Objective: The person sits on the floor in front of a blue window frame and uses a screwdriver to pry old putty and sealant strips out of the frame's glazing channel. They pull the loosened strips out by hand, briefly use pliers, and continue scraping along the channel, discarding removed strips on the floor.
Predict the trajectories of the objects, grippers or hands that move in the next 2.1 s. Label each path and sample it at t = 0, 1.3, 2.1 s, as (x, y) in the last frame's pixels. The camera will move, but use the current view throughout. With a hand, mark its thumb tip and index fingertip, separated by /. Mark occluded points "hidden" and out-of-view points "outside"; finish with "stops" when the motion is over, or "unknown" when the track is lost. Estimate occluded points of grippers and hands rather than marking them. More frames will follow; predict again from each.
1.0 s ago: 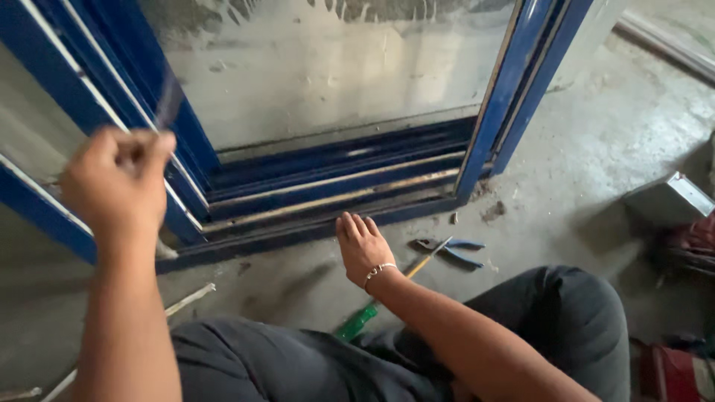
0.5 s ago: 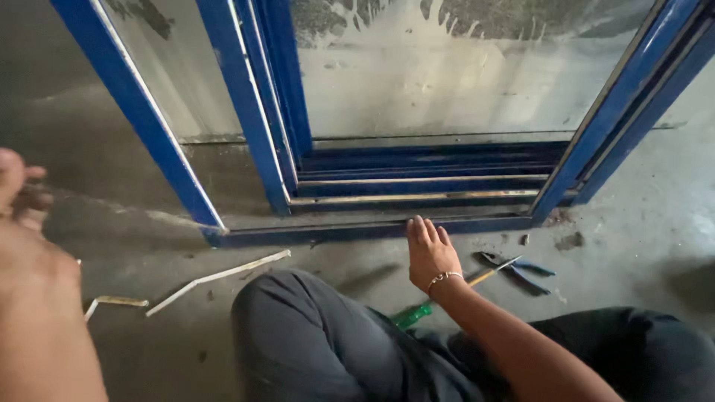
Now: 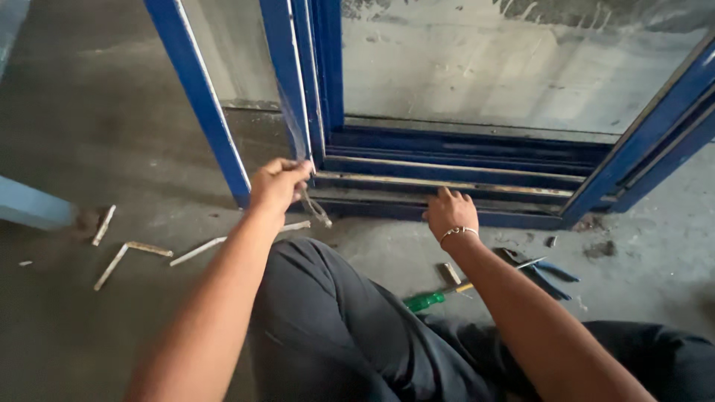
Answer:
thin translucent sealant strip: (302, 179) (219, 183) hidden
left hand: (310, 159)/(305, 164) (165, 138)/(158, 143) (221, 178)/(166, 163)
right hand: (425, 216)/(432, 208) (421, 206)/(430, 196) (448, 205)/(457, 187)

